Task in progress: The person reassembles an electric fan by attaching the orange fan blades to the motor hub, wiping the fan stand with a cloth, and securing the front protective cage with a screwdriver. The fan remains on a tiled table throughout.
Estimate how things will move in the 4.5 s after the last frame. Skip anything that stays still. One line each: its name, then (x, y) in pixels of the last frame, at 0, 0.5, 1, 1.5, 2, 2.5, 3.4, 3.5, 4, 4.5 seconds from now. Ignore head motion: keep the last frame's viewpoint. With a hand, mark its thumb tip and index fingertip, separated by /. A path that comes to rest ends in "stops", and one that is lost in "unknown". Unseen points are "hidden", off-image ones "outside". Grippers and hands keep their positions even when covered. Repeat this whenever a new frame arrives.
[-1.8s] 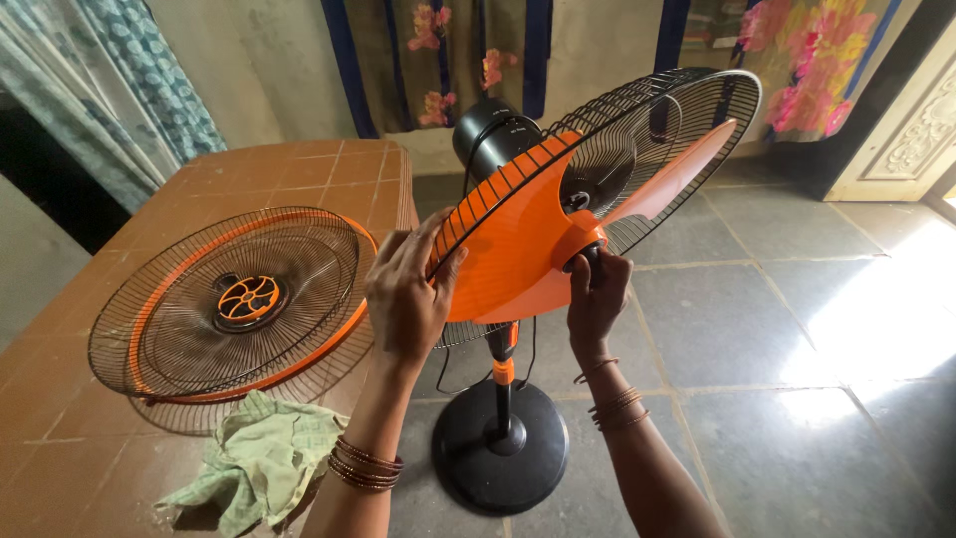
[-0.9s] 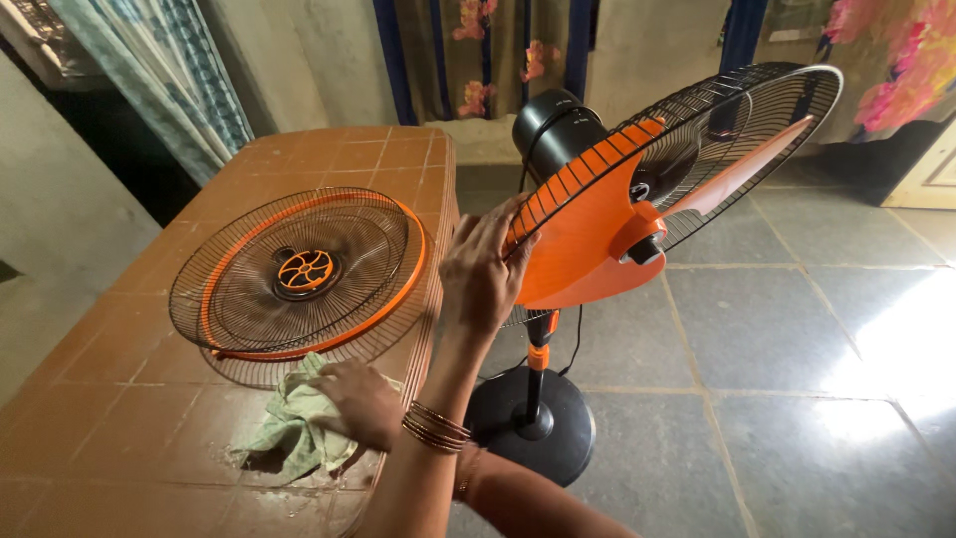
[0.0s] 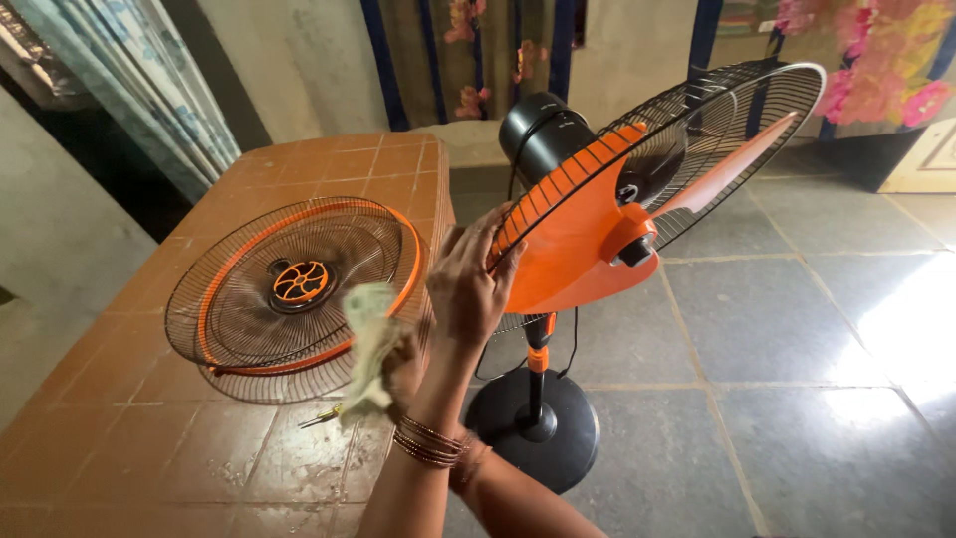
black blade cap nut: (635, 251) (635, 251) (625, 249) (615, 253) (626, 247) (627, 249) (641, 258) stops
pale green cloth: (369, 347) (676, 326) (634, 258) (598, 310) (655, 248) (623, 283) (481, 403) (460, 400) (362, 387) (366, 386)
right hand: (382, 352)/(376, 339) (673, 311)/(666, 305) (608, 262)/(634, 248) (617, 278)/(637, 273) (612, 271)/(609, 257) (613, 256)/(641, 240) (464, 376)/(471, 336) (434, 373)/(443, 345) (396, 393)/(399, 368) (619, 260)/(627, 268)

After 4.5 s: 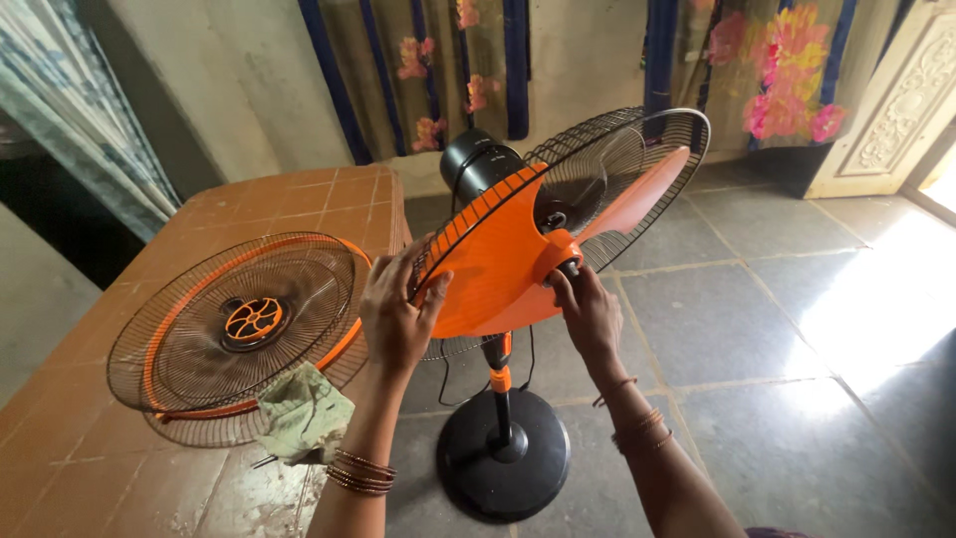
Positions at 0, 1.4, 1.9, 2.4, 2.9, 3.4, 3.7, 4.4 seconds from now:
left hand: (449, 271)/(424, 240) (448, 263)/(428, 230) (452, 267)/(432, 228) (448, 260)/(429, 221) (473, 266)/(448, 227) (479, 272)/(457, 233) (468, 271)/(449, 230) (451, 271)/(429, 232)
right hand: (555, 274)/(565, 282) (571, 262)/(555, 283) (558, 270)/(566, 287) (567, 256)/(558, 285) (558, 262)/(583, 260) (587, 249)/(590, 261) (578, 257)/(583, 259) (562, 270)/(580, 261)

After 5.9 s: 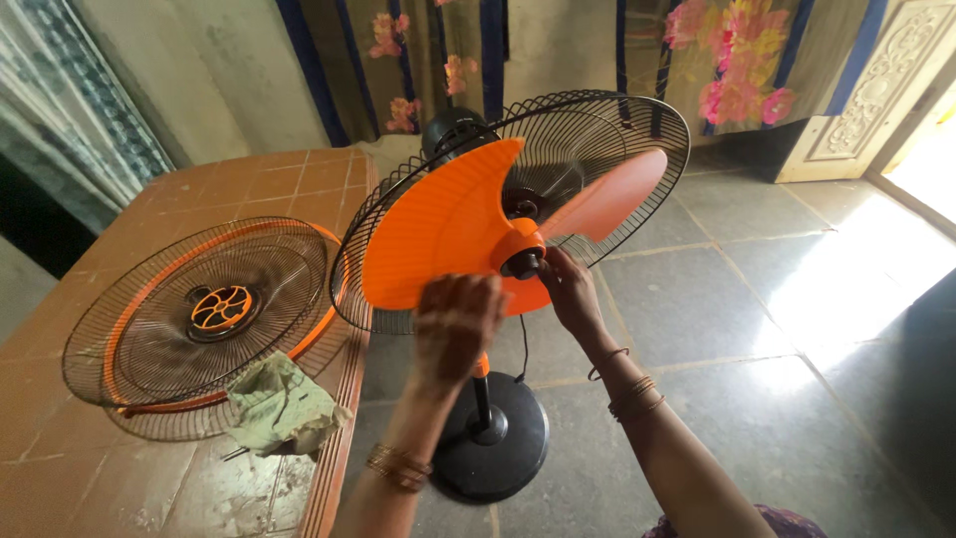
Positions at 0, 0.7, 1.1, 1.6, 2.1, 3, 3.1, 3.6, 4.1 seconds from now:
black and orange pedestal fan: (500, 217) (494, 215) (481, 211) (464, 215) (461, 217) (459, 224) stops
orange three-blade propeller: (517, 242) (509, 237) (486, 233) (468, 232) (457, 232) (452, 239) stops
black blade cap nut: (524, 263) (514, 257) (488, 255) (471, 256) (456, 256) (451, 262) stops
left hand: (505, 296)/(493, 284) (514, 267)/(509, 267) (498, 269)/(498, 254) (491, 258)/(450, 269) (476, 256)/(442, 266) (469, 261)/(443, 275) (467, 260)/(445, 276) (451, 258)/(450, 272) (475, 263)/(435, 274)
right hand: (536, 264)/(537, 258) (586, 226)/(601, 206) (508, 227)/(504, 215) (502, 230)/(504, 234) (484, 237)/(486, 235) (492, 247)/(492, 247) (484, 248)/(485, 248) (484, 254)/(488, 254) (489, 245)/(493, 248)

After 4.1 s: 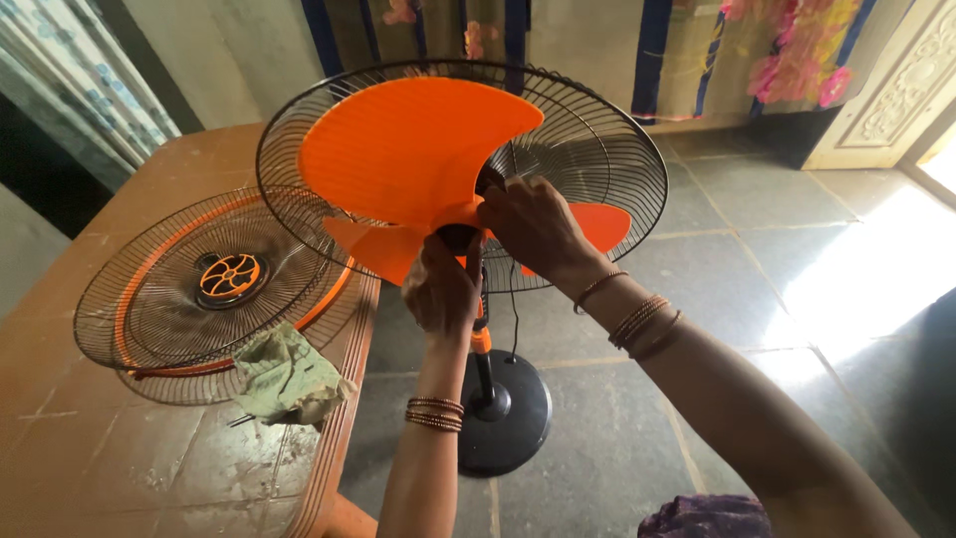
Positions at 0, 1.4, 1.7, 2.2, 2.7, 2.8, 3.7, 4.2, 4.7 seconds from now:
black and orange pedestal fan: (466, 197) (480, 196) (494, 204) (486, 212) stops
orange three-blade propeller: (460, 217) (479, 213) (492, 225) (485, 234) stops
black blade cap nut: (457, 238) (478, 235) (492, 245) (483, 253) stops
pale green cloth: (288, 375) (288, 375) (288, 375) (288, 375) (288, 375) (255, 371) (366, 375) (419, 356) (465, 364)
left hand: (483, 237)/(441, 246) (483, 240)/(480, 249) (462, 250)/(464, 258) (327, 261)/(282, 261) (370, 330)/(329, 319) (363, 359)/(323, 344) (341, 322)/(353, 330) (404, 396)/(409, 338) (448, 394)/(455, 332)
right hand: (498, 218)/(501, 221) (520, 223)/(510, 221) (527, 236)/(536, 223) (558, 238)/(564, 232) (480, 341)/(469, 313) (466, 349)/(456, 319) (419, 356)/(424, 336) (465, 339)/(460, 323) (470, 334)/(454, 326)

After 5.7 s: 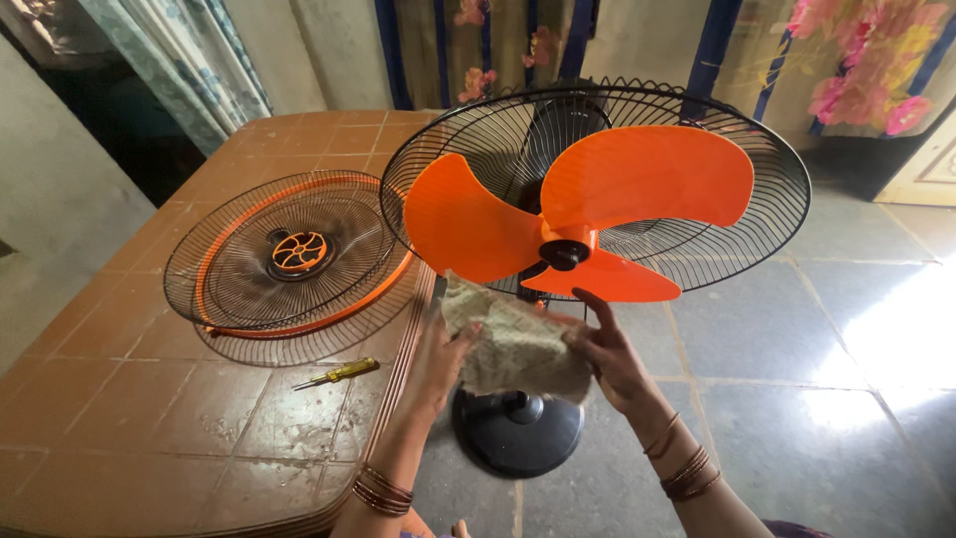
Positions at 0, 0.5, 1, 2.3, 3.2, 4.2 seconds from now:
pale green cloth: (517, 344) (534, 348) (538, 351) (553, 322) (548, 323) (611, 300)
front wire fan grille: (296, 253) (296, 253) (296, 253) (296, 253) (168, 185) (253, 140)
left hand: (481, 320)/(474, 293) (505, 361)/(493, 316) (497, 324)/(487, 317) (316, 297)/(343, 307) (254, 299)/(231, 302) (169, 320)/(171, 289)
right hand: (571, 338)/(575, 300) (582, 351)/(573, 313) (583, 319)/(582, 308) (567, 328)/(564, 309) (559, 325)/(554, 311) (628, 310)/(630, 285)

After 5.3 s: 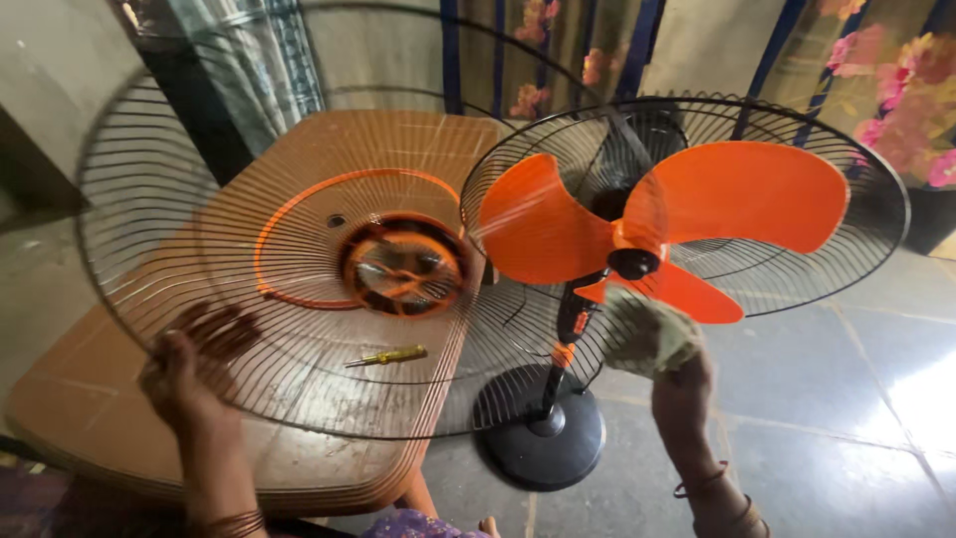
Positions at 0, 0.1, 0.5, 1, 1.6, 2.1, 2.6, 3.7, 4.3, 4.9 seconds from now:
pale green cloth: (645, 333) (613, 336) (535, 352) (427, 377) (415, 334) (422, 352) (465, 358) (519, 411) (798, 367) (794, 368)
front wire fan grille: (396, 265) (335, 254) (296, 266) (358, 288) (347, 282) (351, 287) (353, 298) (292, 248) (337, 267) (357, 261)
orange grille clamp ring: (363, 239) (363, 239) (363, 239) (363, 239) (363, 239) (363, 239) (363, 239) (449, 310) (596, 270) (598, 322)
yellow-handled screwdriver: (388, 357) (388, 357) (388, 357) (388, 357) (373, 351) (293, 378) (273, 389) stops
left hand: (158, 336)/(188, 322) (115, 360)/(149, 345) (177, 387)/(207, 376) (264, 357)/(285, 362) (384, 355)/(367, 345) (296, 384)/(302, 383) (259, 377)/(267, 376) (243, 342)/(249, 346) (301, 328)/(304, 341) (460, 313)/(437, 253)
right hand: (665, 356)/(661, 329) (636, 356)/(629, 327) (552, 353)/(544, 332) (442, 375)/(419, 350) (420, 328)/(410, 308) (428, 349)/(417, 326) (456, 367)/(451, 343) (516, 406)/(509, 387) (766, 349)/(761, 357) (772, 348)/(758, 349)

